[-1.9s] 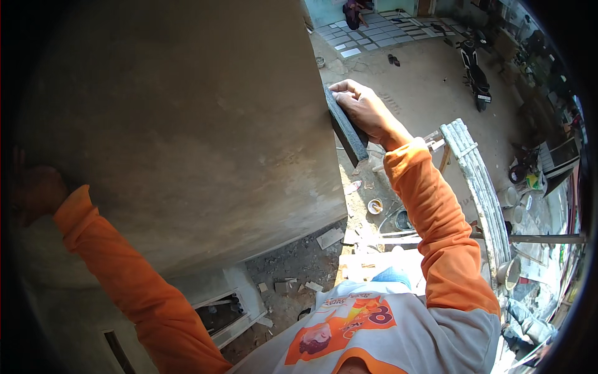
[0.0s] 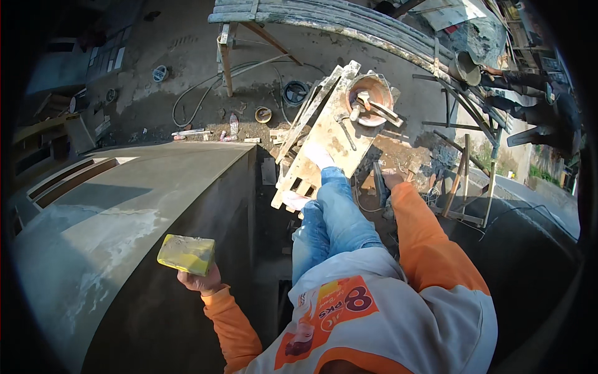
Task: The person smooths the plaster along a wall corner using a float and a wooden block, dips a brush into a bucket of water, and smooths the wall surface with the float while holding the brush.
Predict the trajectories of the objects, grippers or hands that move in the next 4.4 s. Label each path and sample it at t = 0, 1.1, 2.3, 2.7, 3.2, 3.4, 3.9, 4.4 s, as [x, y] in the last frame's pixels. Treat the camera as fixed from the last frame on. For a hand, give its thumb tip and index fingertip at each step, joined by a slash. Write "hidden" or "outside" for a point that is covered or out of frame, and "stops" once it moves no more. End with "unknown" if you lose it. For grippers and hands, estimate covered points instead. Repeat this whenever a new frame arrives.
black plastering float: [380, 184] [376, 186] [384, 162] [356, 129] [352, 97] [343, 102] [337, 100] [285, 97]
yellow sponge block: [186, 254] [360, 151] [358, 125] hidden hidden hidden hidden hidden
wooden paintbrush with red-tipped handle: [363, 100] [363, 100] [363, 95] [342, 104] [313, 115] [318, 105] [314, 118] [234, 225]
left hand: [181, 269]/[180, 241] [359, 150]/[357, 152] [360, 102]/[364, 94] [318, 106]/[319, 105] [288, 125]/[289, 125] [295, 118]/[295, 119] [286, 132]/[288, 134] [225, 238]/[222, 235]
right hand: [380, 172]/[378, 170] [382, 178]/[378, 174] [391, 154]/[385, 150] [367, 119]/[363, 111] [362, 89]/[357, 80] [353, 93]/[346, 82] [344, 89]/[331, 82] [277, 90]/[270, 87]

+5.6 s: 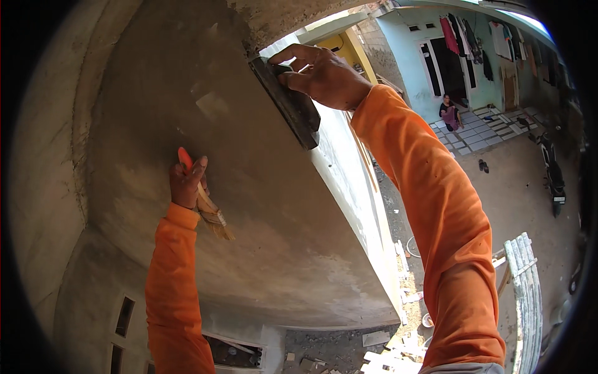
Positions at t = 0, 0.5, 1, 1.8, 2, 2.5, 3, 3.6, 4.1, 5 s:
black plastering float: [286, 103] [289, 107] [344, 185] [311, 138] [294, 134] [309, 142] [373, 239] [387, 258] [383, 273] [370, 241]
wooden paintbrush with red-tipped handle: [205, 201] [204, 205] [204, 205] [200, 205] [198, 205] [197, 208] [193, 206] [188, 206] [160, 200] [134, 188]
left hand: [202, 154]/[200, 166] [198, 157]/[197, 168] [198, 157]/[197, 166] [190, 157]/[185, 171] [186, 155]/[180, 170] [183, 153]/[178, 169] [181, 152]/[177, 167] [170, 151]/[167, 169] [145, 154]/[147, 154] [112, 145]/[130, 149]
right hand: [284, 78]/[275, 62] [292, 83]/[280, 67] [338, 161]/[328, 147] [323, 125]/[313, 108] [300, 122]/[291, 104] [326, 131]/[321, 113] [376, 228]/[374, 218] [386, 246]/[384, 238] [383, 265]/[383, 256] [376, 231]/[373, 223]

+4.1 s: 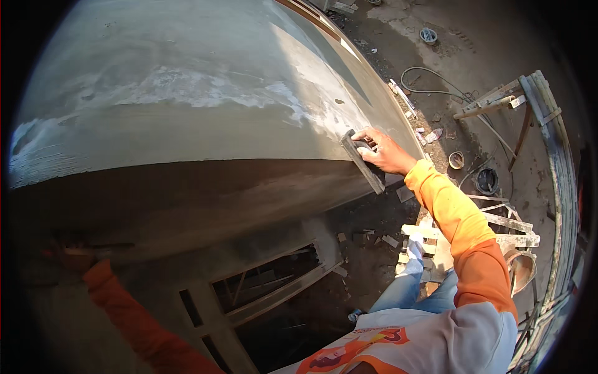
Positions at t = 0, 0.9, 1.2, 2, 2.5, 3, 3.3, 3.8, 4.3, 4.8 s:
black plastering float: [363, 162] [315, 125] [354, 154] [401, 163] [364, 156] [373, 156] [287, 138] [318, 149] [265, 106] [357, 135]
wooden paintbrush with red-tipped handle: [95, 249] [81, 259] [79, 261] hidden hidden hidden [94, 251] [95, 258] [102, 246] [103, 242]
left hand: [57, 240]/[60, 234] [47, 258]/[52, 246] [44, 255]/[51, 245] [41, 244]/[49, 237] [43, 235]/[50, 231] [51, 238]/[58, 235] [60, 240]/[67, 239] [60, 245]/[66, 244] [56, 237]/[64, 239] [60, 232]/[70, 239]
right hand: [359, 150]/[352, 135] [316, 106]/[307, 95] [352, 149]/[344, 137] [396, 147]/[395, 140] [364, 146]/[359, 137] [369, 139]/[367, 133] [278, 109]/[277, 95] [311, 120]/[309, 108] [251, 80]/[244, 70] [345, 119]/[338, 109]

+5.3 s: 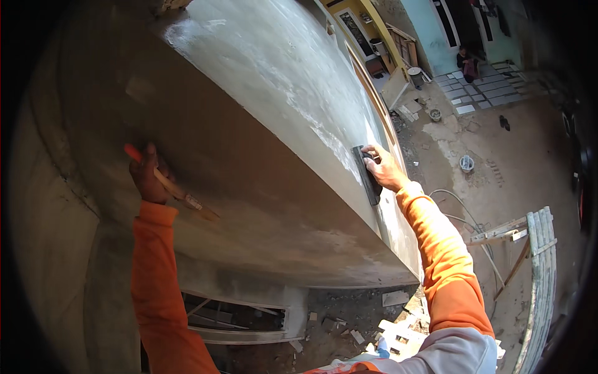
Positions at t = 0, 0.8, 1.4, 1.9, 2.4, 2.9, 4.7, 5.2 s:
black plastering float: [367, 175] [374, 286] [377, 304] [528, 306] [453, 51] [131, 63] [341, 244] [332, 205]
wooden paintbrush with red-tipped handle: [179, 192] [196, 206] [351, 304] [237, 258] [184, 198] [188, 196] [181, 192] [175, 189]
left hand: [148, 140]/[150, 158] [133, 171]/[156, 177] [306, 270]/[322, 277] [206, 223]/[214, 230] [144, 175]/[154, 177] [150, 180]/[163, 178] [139, 178]/[154, 176] unknown
right hand: [362, 147]/[357, 137] [388, 270]/[392, 257] [391, 313]/[390, 304] [536, 292]/[540, 283] [493, 67]/[462, 3] [129, 41]/[102, 49] [339, 253]/[324, 245] [328, 225]/[311, 221]

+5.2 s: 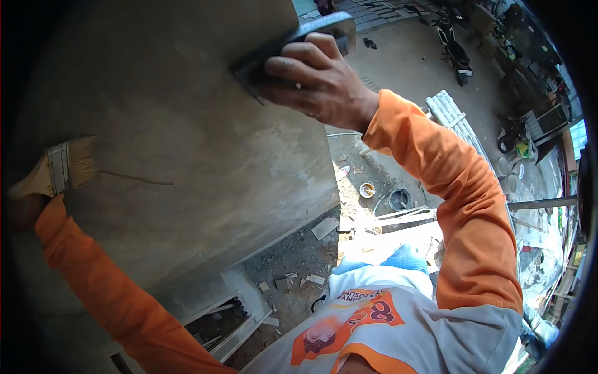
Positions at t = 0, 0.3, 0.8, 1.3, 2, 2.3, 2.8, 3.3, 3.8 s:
black plastering float: [292, 56] [340, 172] [314, 169] outside [378, 137] outside hidden outside [291, 1]
wooden paintbrush with red-tipped handle: [48, 174] [45, 177] [41, 182] [39, 177] [68, 162] [92, 79] [89, 69] [91, 78] [95, 95]
right hand: [285, 94]/[265, 89] [334, 185]/[328, 181] [330, 161]/[331, 162] outside [388, 126]/[375, 123] unknown

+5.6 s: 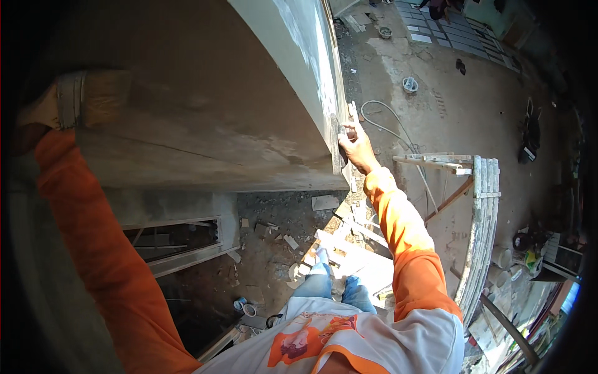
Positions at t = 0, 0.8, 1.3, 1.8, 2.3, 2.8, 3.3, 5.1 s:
black plastering float: [338, 144] [367, 149] [438, 7] [260, 72] [179, 139] outside hidden [324, 200]
wooden paintbrush with red-tipped handle: hidden hidden [81, 109] [76, 94] [72, 99] [69, 103] [65, 101] hidden
right hand: [340, 133]/[345, 119] [366, 142]/[375, 135] [459, 87]/[493, 25] unknown

